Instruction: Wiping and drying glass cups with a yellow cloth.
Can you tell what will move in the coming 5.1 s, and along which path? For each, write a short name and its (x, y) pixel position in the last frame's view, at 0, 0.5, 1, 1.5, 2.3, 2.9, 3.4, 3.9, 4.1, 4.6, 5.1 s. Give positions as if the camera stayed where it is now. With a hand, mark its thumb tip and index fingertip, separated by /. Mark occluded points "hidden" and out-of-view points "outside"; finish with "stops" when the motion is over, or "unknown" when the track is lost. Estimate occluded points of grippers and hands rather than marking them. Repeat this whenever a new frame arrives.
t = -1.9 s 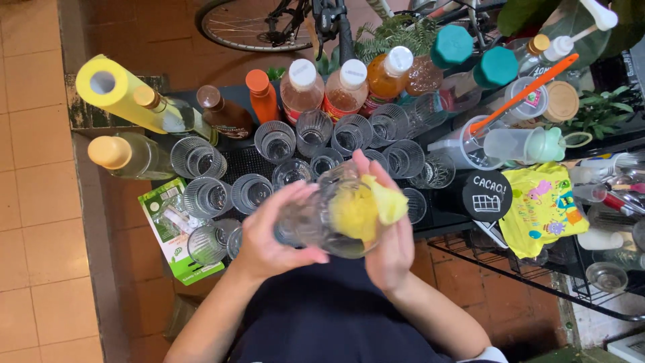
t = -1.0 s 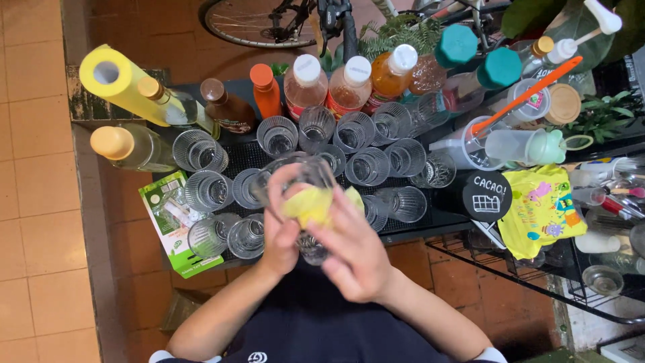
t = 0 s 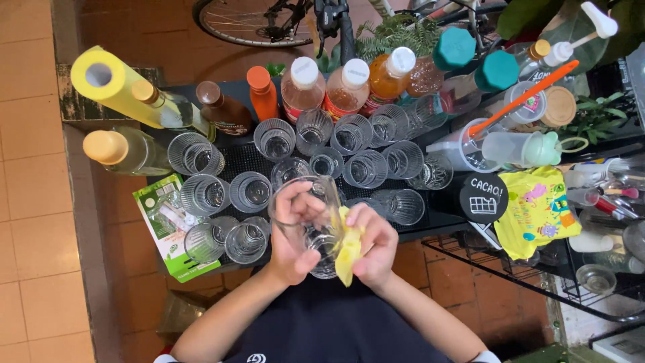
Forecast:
yellow cloth: (348, 245) (342, 230) (346, 228) (308, 205) (279, 259) (309, 249) (320, 239) (312, 226) (309, 252) (310, 257) (328, 245)
clear glass mug with handle: (309, 222) (308, 217) (315, 229) (296, 212) (286, 220) (304, 240) (312, 238) (293, 217) (306, 244) (275, 222) (264, 233)
left hand: (322, 256)/(308, 183) (333, 249)/(307, 182) (321, 257)/(315, 185) (280, 221)/(301, 166) (308, 241)/(281, 193) (319, 255)/(322, 211) (327, 242)/(333, 213) (294, 221)/(313, 201) (305, 243)/(322, 221) (281, 244)/(280, 205) (257, 273)/(277, 188)
right hand: (347, 274)/(359, 251) (343, 235)/(351, 219) (340, 246)/(345, 229) (321, 239)/(303, 204) (324, 259)/(314, 264) (325, 266)/(304, 246) (340, 267)/(330, 265) (333, 237)/(315, 216) (317, 265)/(297, 246) (323, 285)/(303, 267) (317, 292)/(320, 240)

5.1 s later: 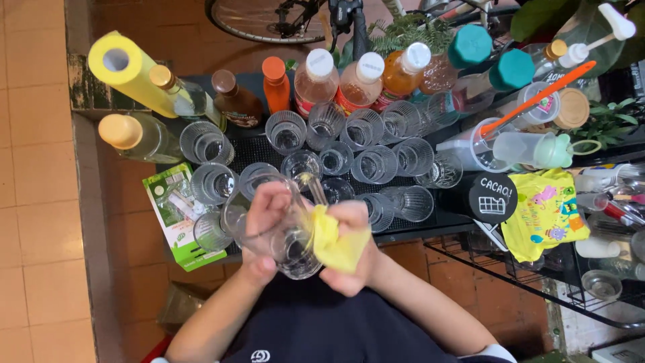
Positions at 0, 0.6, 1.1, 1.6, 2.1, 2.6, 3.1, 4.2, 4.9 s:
yellow cloth: (337, 240) (367, 217) (358, 210) (333, 191) (342, 204) (347, 220) (345, 222) (340, 225) (339, 230)
clear glass mug with handle: (274, 226) (286, 239) (310, 208) (320, 192) (323, 196) (238, 114) (249, 121) (248, 132) hidden
left hand: (266, 265)/(287, 181) (266, 285)/(294, 194) (271, 206)/(297, 163) (333, 230)/(279, 167) (341, 222)/(319, 164) (265, 136)/(226, 89) (267, 143)/(240, 103) (278, 152)/(278, 107) (283, 150)/(297, 100)
right hand: (325, 286)/(329, 235) (343, 228)/(358, 205) (355, 214)/(354, 196) (361, 196)/(327, 189) (348, 199)/(337, 200) (356, 214)/(347, 205) (352, 221)/(344, 210) (346, 231)/(336, 215) (340, 239)/(328, 230)

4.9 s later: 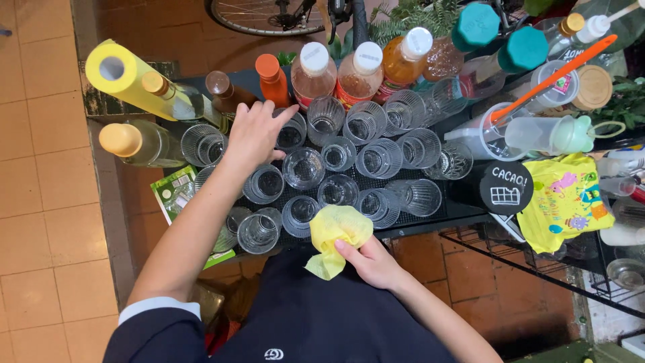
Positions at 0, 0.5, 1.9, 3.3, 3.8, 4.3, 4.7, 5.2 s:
yellow cloth: (337, 236) (338, 238) (350, 179) (350, 227) (354, 244) (377, 262) (471, 255) (327, 259)
ribbed glass tumbler: (288, 130) (285, 132) (310, 233) (292, 237) (330, 240) (305, 231) (311, 226) (324, 255)
left hand: (281, 156)/(291, 105) (279, 155)/(288, 107) (286, 238)/(298, 169) (320, 247)/(319, 224) (325, 284)/(312, 195) (251, 199)/(304, 188) (257, 199)/(301, 185) (291, 234)/(317, 206)
right hand: (338, 246)/(326, 237) (340, 245)/(327, 243) (315, 275)/(293, 249) (320, 291)/(314, 253) (335, 272)/(328, 249) (343, 317)/(365, 307) (384, 271)/(411, 234) (363, 306)/(339, 290)

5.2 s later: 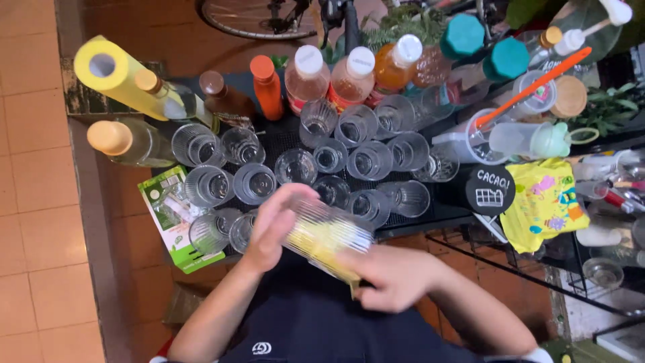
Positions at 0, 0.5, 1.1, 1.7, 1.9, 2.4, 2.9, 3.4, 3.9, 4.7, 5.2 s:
yellow cloth: (324, 247) (325, 247) (335, 232) (330, 229) (322, 230) (306, 222) (311, 225) (329, 215) (318, 205) (326, 178) (261, 258)
ribbed glass tumbler: (326, 237) (340, 250) (351, 240) (344, 227) (337, 226) (330, 229) (328, 224) (298, 198) (301, 211) (317, 227) (296, 204)
left hand: (291, 220)/(316, 195) (321, 276)/(340, 222) (331, 230)/(345, 200) (327, 238)/(336, 194) (316, 243)/(324, 191) (293, 220)/(323, 186) (312, 238)/(315, 192) (260, 200)/(273, 166) (309, 233)/(305, 187) (331, 270)/(307, 184) (285, 230)/(305, 184)
right hand: (361, 293)/(337, 277) (336, 266)/(310, 238) (343, 253)/(326, 240) (335, 248)/(328, 226) (339, 245)/(325, 214) (312, 242)/(300, 223) (324, 238)/(311, 223) (343, 239)/(332, 239) (336, 237)/(323, 224) (320, 274)/(333, 194) (280, 284)/(257, 278)

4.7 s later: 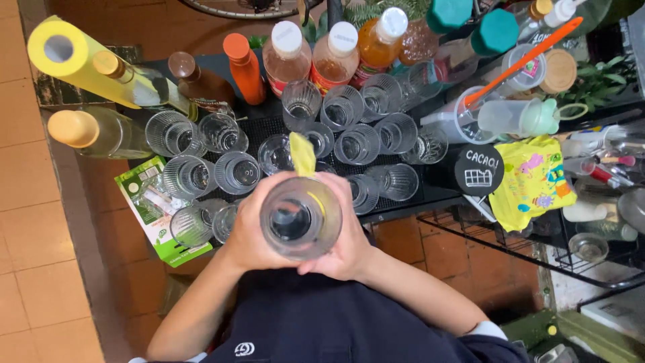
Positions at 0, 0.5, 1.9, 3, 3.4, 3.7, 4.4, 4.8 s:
yellow cloth: (304, 166) (241, 255) (266, 217) (333, 228) (347, 217) (338, 268) (292, 202) (296, 223)
ribbed glass tumbler: (300, 218) (277, 195) (216, 191) (296, 195) (280, 196) (300, 195) (264, 179) (242, 189)
left hand: (318, 261)/(286, 173) (266, 223)/(286, 174) (227, 227)/(249, 168) (320, 226)/(293, 162) (306, 245)/(297, 177) (322, 252)/(317, 173) (313, 255)/(299, 174) (242, 238)/(249, 172)
right hand: (305, 267)/(314, 183) (263, 280)/(239, 277) (292, 214)/(273, 214) (339, 252)/(329, 211) (340, 227)/(328, 194) (370, 216)/(355, 192) (302, 262)/(291, 211) (294, 272)/(285, 235)

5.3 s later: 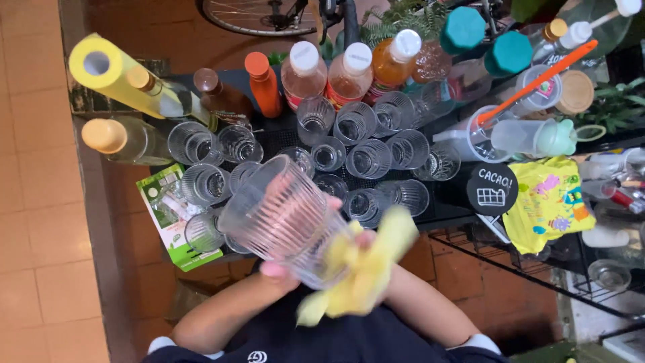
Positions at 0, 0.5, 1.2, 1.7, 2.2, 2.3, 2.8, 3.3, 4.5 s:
yellow cloth: (361, 268) (351, 257) (353, 222) (364, 290) (328, 247) (328, 244) (331, 228) (334, 224) (355, 213)
ribbed glass tumbler: (287, 222) (306, 191) (317, 226) (350, 251) (335, 240) (339, 237) (336, 226) (333, 213) (339, 197)
left hand: (298, 250)/(291, 191) (266, 215)/(331, 173) (354, 258)/(352, 204) (340, 278)/(357, 213) (335, 268)/(345, 204) (334, 258)/(345, 201) (332, 237)/(346, 201) (332, 225)/(335, 189) (324, 238)/(313, 160)
right hand: (326, 254)/(317, 230) (323, 248)/(308, 244) (369, 261)/(354, 244) (359, 282)/(325, 254) (343, 248)/(342, 249) (343, 253)/(336, 253) (338, 245)/(328, 236) (343, 243)/(342, 244) (337, 232)/(341, 222)

